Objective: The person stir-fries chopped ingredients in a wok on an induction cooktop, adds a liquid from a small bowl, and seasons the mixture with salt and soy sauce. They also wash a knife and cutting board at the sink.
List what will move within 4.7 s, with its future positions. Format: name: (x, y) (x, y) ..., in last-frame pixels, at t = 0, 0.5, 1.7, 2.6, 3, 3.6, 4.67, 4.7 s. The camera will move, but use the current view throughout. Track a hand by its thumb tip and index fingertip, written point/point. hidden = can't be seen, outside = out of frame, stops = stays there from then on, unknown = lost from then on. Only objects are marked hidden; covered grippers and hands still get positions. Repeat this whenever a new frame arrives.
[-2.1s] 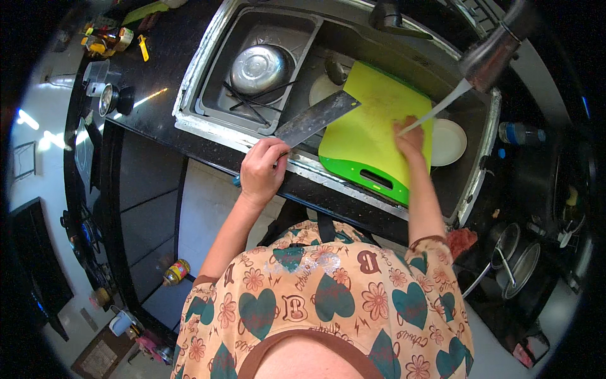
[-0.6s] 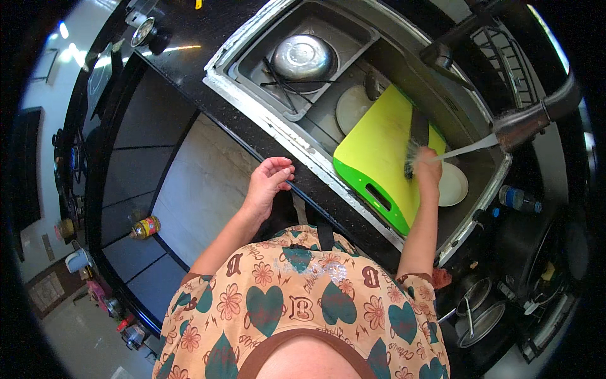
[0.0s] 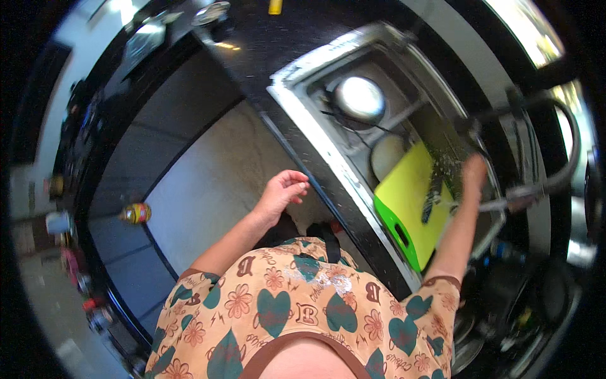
metal spatula with wooden handle: hidden hidden (86, 100) (86, 100) (86, 100) (79, 97) (79, 90) (78, 92)
left hand: (306, 184)/(307, 179) (249, 176)/(250, 172) (144, 152)/(147, 151) (110, 159)/(113, 157) (97, 180)/(98, 179) (92, 172)/(93, 170) (95, 178)/(97, 176) (95, 177)/(97, 176)
right hand: (471, 163)/(472, 164) (478, 141)/(481, 147) (201, 44)/(201, 43) (166, 94)/(166, 92) (77, 99)/(76, 95) (72, 90)/(71, 88) (74, 87)/(76, 82) (74, 89)/(76, 83)

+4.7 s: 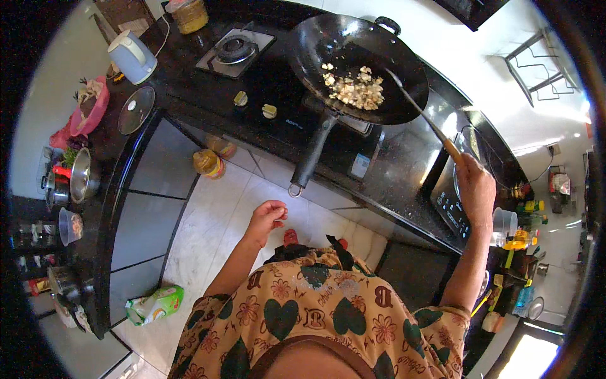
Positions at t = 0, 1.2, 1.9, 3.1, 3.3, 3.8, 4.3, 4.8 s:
metal spatula with wooden handle: (424, 116) (406, 123) (405, 116) (399, 114) (464, 155) stops
left hand: (281, 208)/(283, 206) (321, 237)/(321, 235) (310, 241)/(312, 238) (307, 227)/(309, 225) (322, 232)/(322, 229) (401, 258)/(401, 255) (479, 276)/(473, 269) (477, 272)/(475, 271)
right hand: (463, 165)/(466, 157) (441, 173)/(453, 152) (460, 179)/(461, 166) (429, 162)/(430, 144) (434, 180)/(451, 167) (475, 283)/(488, 284) (472, 280)/(480, 276) (474, 282)/(478, 280)

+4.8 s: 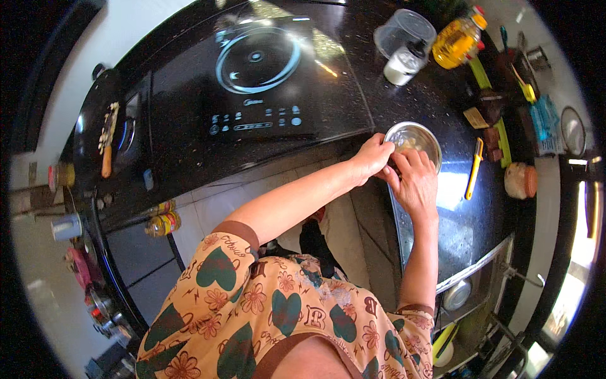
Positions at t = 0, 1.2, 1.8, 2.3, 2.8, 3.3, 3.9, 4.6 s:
small stainless steel bowl: (413, 149) (183, 159) (177, 153) (173, 138) (171, 135) (175, 142) (180, 149) (185, 143)
left hand: (391, 145)/(395, 143) (180, 169)/(185, 166) (171, 162)/(178, 155) (168, 149)/(175, 144) (166, 146)/(174, 141) (168, 151)/(177, 145) (171, 155)/(182, 150) (176, 151)/(186, 145)
right hand: (384, 167)/(395, 157) (183, 180)/(186, 176) (170, 158)/(172, 155) (145, 118)/(148, 115) (135, 78)/(145, 75) (176, 160)/(169, 148) (179, 176)/(183, 168) (184, 171)/(188, 164)

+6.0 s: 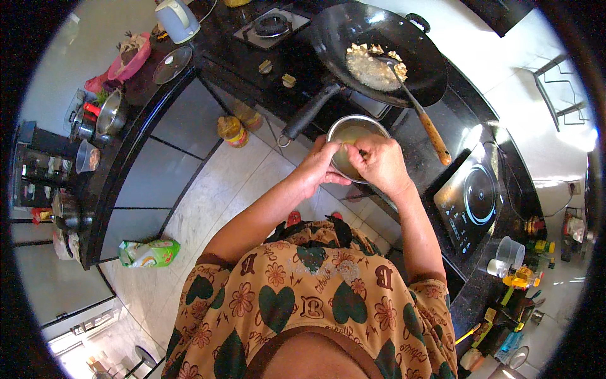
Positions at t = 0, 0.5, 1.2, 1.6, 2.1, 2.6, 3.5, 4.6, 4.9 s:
small stainless steel bowl: (359, 148) (356, 142) (348, 146) (352, 151) (351, 148) (347, 151) (416, 262) (455, 318) (461, 327)
left hand: (338, 139)/(339, 141) (332, 134)/(334, 136) (325, 138)/(329, 140) (330, 142)/(333, 144) (328, 140)/(331, 143) (327, 141)/(328, 140) (406, 236)/(405, 247) (431, 287)/(436, 291) (433, 289)/(439, 291)
right hand: (349, 151)/(358, 154) (370, 75)/(376, 85) (356, 148)/(346, 140) (355, 168)/(353, 167) (353, 163)/(347, 157) (395, 85)/(392, 78) (430, 279)/(436, 273) (452, 331)/(447, 332) (455, 334)/(460, 332)

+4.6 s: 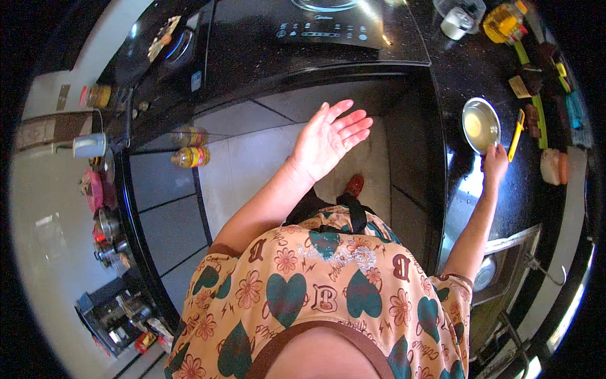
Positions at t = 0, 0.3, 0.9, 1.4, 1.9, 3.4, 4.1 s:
left hand: (324, 102)/(351, 101) (317, 101)/(347, 97) (258, 115)/(292, 103) (215, 113)/(245, 99) (198, 122)/(223, 106) (151, 150)/(160, 134) (166, 166)/(168, 162)
right hand: (492, 143)/(489, 150) (477, 137)/(482, 130) (304, 157)/(298, 145) (249, 142)/(242, 137) (224, 163)/(219, 154) (170, 145)/(168, 143) (132, 42)/(127, 41)

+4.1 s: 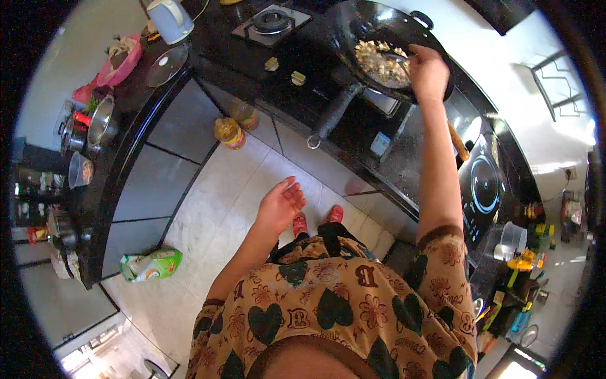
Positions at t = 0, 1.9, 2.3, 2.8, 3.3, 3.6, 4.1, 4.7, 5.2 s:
metal spatula with wooden handle: (454, 138) (453, 111) (455, 90) (443, 68) (460, 91) (453, 101) (442, 94) (453, 92) (446, 92)
left hand: (287, 182)/(292, 180) (279, 183)/(282, 181) (278, 182)/(281, 180) (275, 187)/(277, 187) (276, 188)/(278, 187) (279, 187)/(281, 186) (278, 189)/(280, 186) (280, 184)/(283, 182) (283, 182)/(286, 180)
right hand: (415, 59)/(413, 49) (500, 145)/(493, 132) (480, 115)/(473, 106) (470, 105)/(468, 92) (491, 120)/(489, 113) (484, 134)/(481, 127) (470, 124)/(467, 116) (490, 118)/(481, 107) (478, 114)/(473, 108)

